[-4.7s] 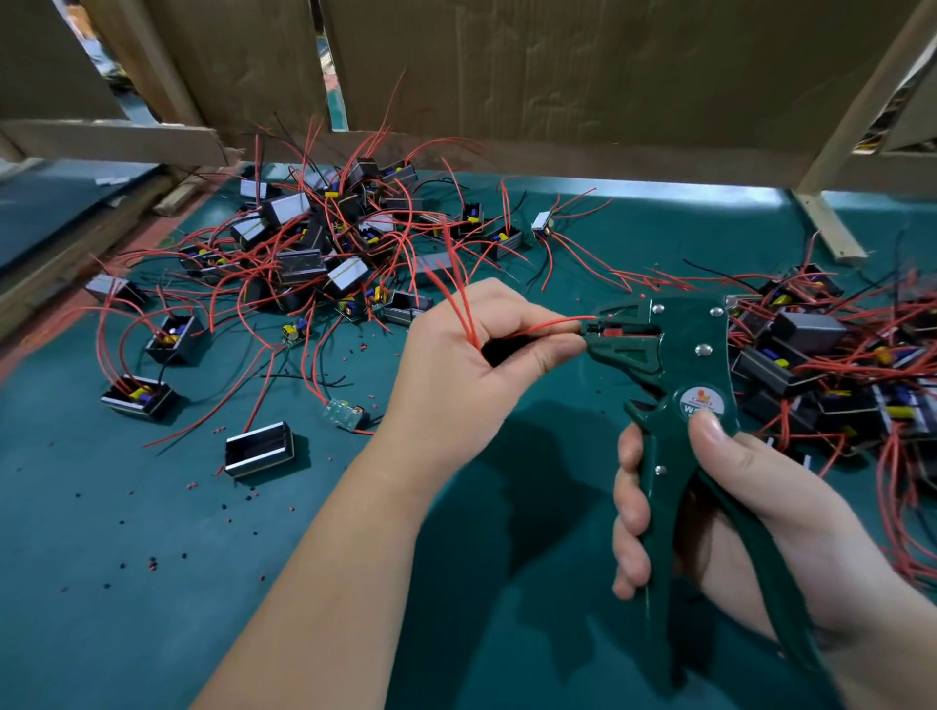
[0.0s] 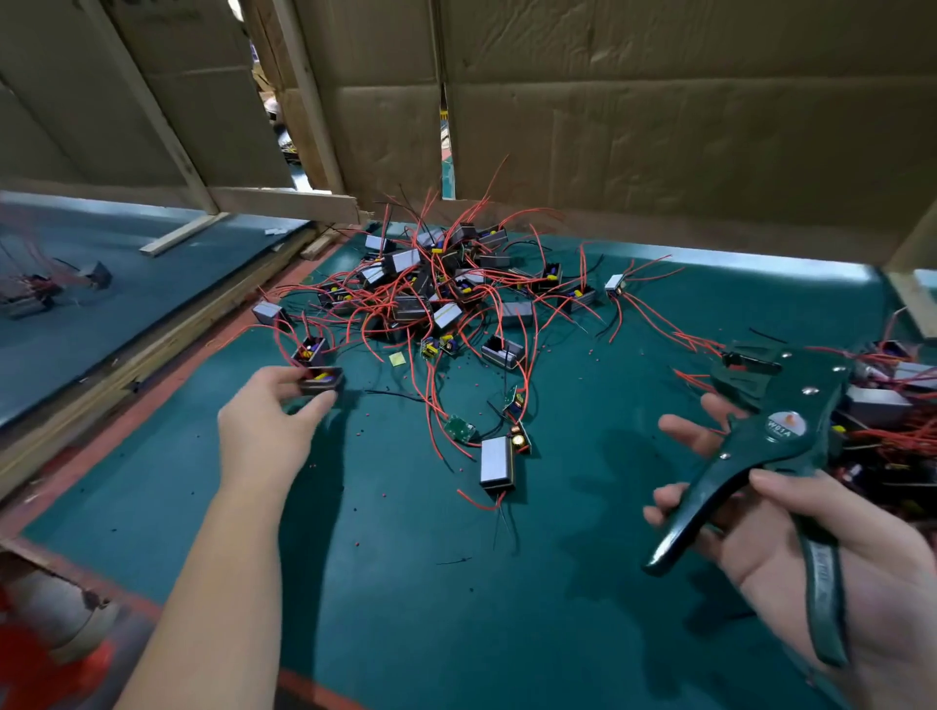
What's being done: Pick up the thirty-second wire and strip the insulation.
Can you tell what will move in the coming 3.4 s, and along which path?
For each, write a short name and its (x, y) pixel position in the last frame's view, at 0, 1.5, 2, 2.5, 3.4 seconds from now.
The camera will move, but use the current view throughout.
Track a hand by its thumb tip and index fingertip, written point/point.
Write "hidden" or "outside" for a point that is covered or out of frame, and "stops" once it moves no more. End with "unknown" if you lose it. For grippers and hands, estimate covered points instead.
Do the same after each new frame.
green wire stripper: (773, 436) (781, 433) (784, 428) (772, 438) (751, 458)
black module with red and black leads: (319, 381) (533, 356) (609, 405) (592, 429) (528, 483)
left hand: (319, 396)/(310, 378) (522, 314)/(539, 293) (648, 334)/(663, 353) (622, 354)/(645, 357) (641, 384)/(654, 346)
right hand: (748, 488)/(688, 412) (802, 531)/(683, 404) (816, 530)/(680, 430) unknown

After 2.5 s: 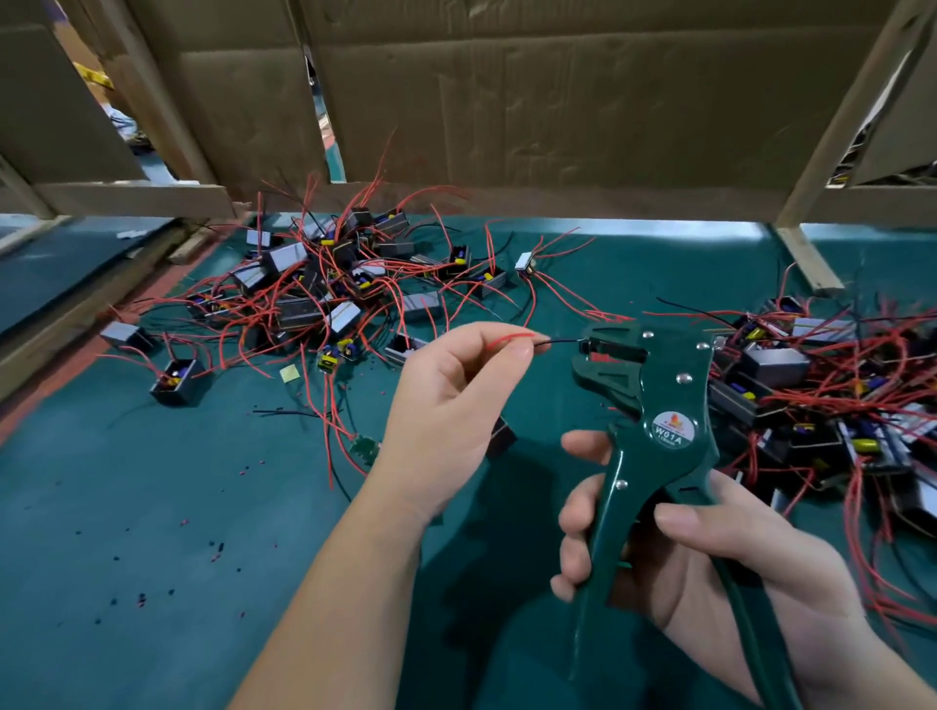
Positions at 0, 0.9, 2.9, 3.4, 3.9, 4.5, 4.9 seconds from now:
green wire stripper: (683, 435) (662, 462) hidden hidden (681, 461) (658, 455) (647, 448)
black module with red and black leads: (498, 438) (429, 514) hidden hidden hidden hidden (538, 436)
left hand: (524, 346)/(546, 348) (546, 380)/(553, 336) (563, 365)/(575, 368) (557, 360)/(561, 380) (566, 350)/(571, 368) (563, 374)/(564, 347) (503, 359)/(492, 322)

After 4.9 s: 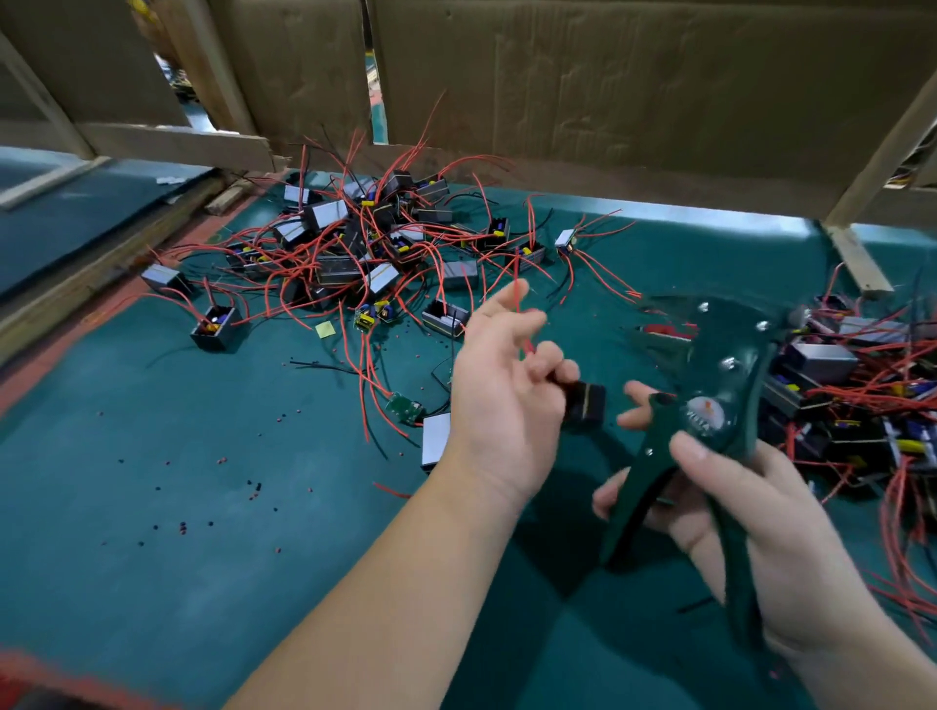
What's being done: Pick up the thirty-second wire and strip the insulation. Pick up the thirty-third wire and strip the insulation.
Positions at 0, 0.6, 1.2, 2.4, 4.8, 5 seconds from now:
green wire stripper: (703, 420) (832, 348) (697, 388) (793, 373) hidden hidden
black module with red and black leads: (581, 405) (764, 502) hidden hidden hidden hidden
left hand: (553, 327)/(545, 289) (469, 334)/(463, 241) (491, 358)/(503, 309) (326, 282)/(322, 238) unknown
right hand: (672, 458)/(619, 427) (776, 365)/(735, 344) (670, 435)/(619, 397) (738, 434)/(704, 349) unknown

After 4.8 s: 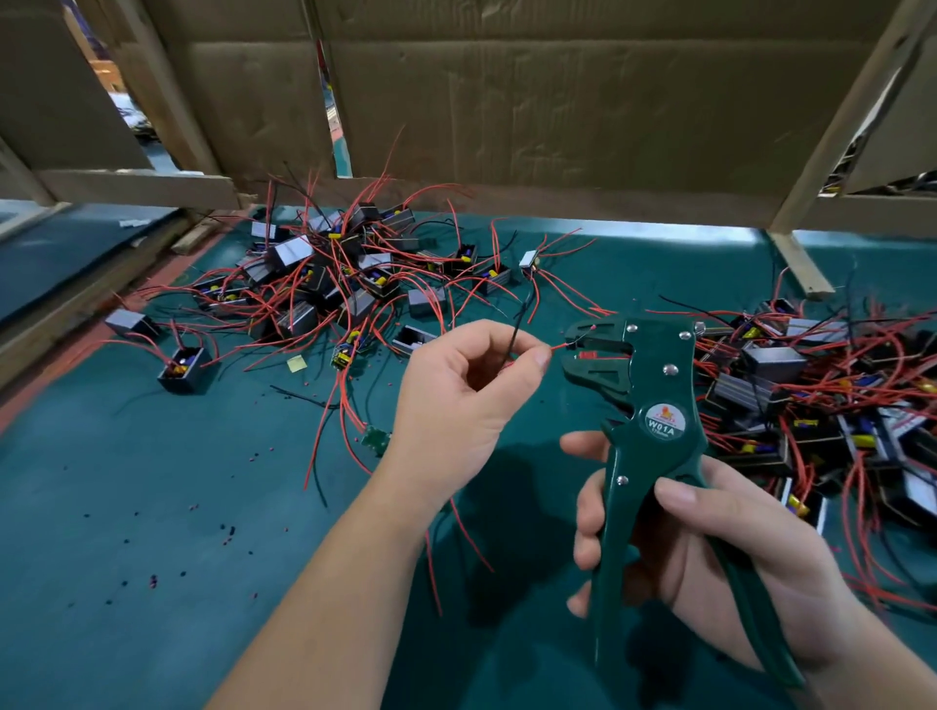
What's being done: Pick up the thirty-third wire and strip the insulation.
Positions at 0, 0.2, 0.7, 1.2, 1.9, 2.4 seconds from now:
green wire stripper: hidden hidden (649, 436) (666, 418) (641, 438) (639, 443)
black module with red and black leads: hidden hidden (482, 383) (462, 382) (482, 392) (480, 387)

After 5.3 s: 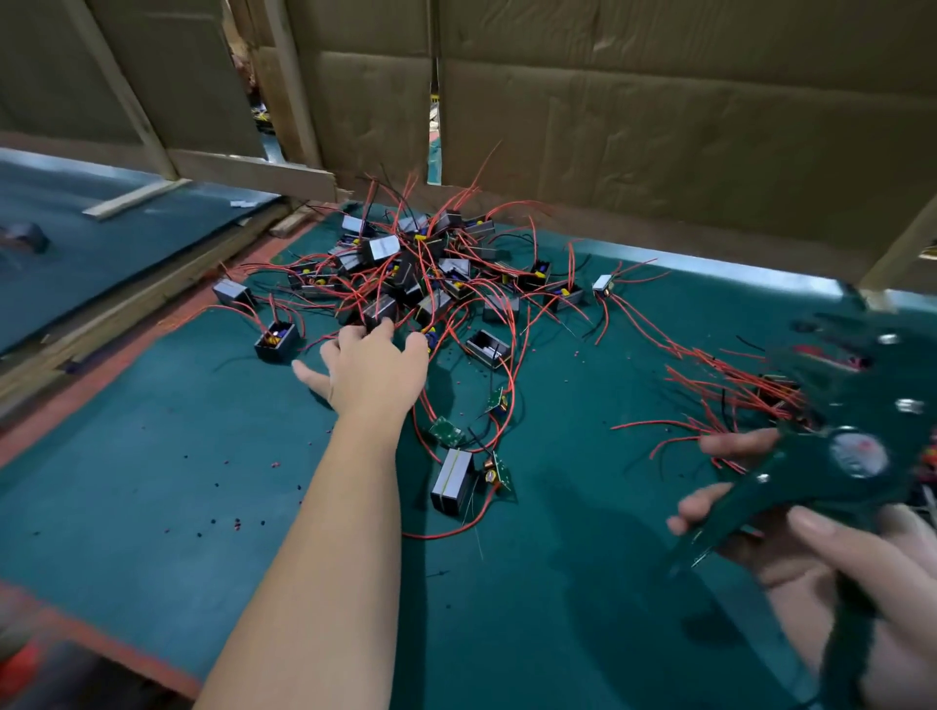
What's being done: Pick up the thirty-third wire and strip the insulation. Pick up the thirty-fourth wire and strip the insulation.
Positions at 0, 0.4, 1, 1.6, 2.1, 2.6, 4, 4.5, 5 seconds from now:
green wire stripper: hidden (743, 455) hidden hidden hidden hidden hidden hidden (759, 476)
black and grey module with leads: (379, 310) (379, 310) hidden hidden hidden hidden (566, 425) (602, 441) hidden

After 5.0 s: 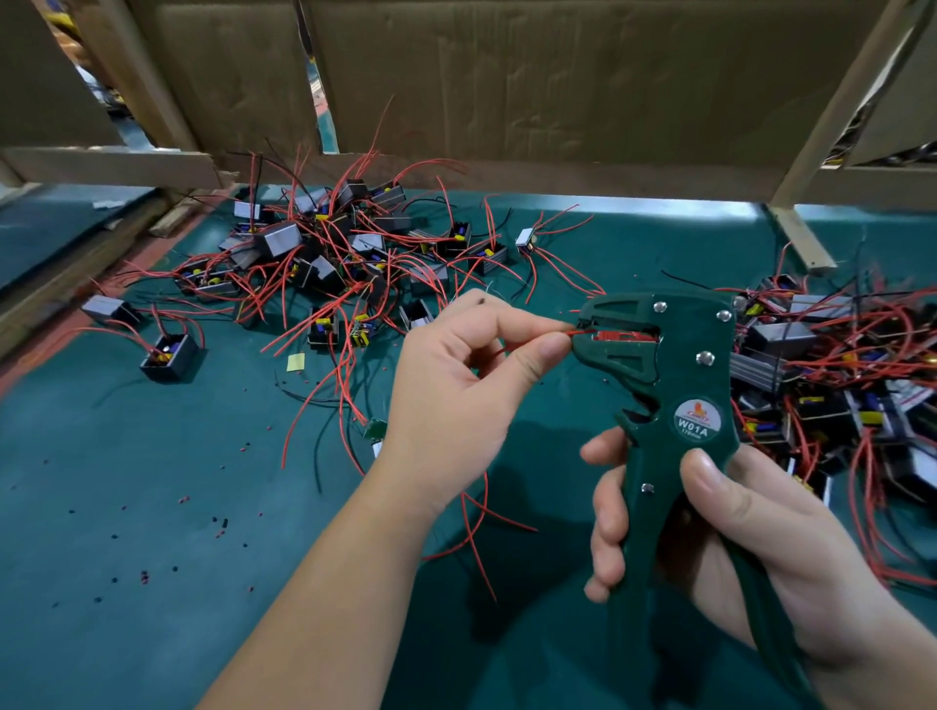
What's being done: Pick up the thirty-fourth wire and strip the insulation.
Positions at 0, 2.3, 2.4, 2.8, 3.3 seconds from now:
green wire stripper: (687, 425) hidden (664, 425) (662, 423) (694, 414)
left hand: (564, 334)/(575, 327) (529, 331)/(543, 333) (527, 333)/(541, 333) (544, 353)/(548, 312) (579, 398)/(520, 316)

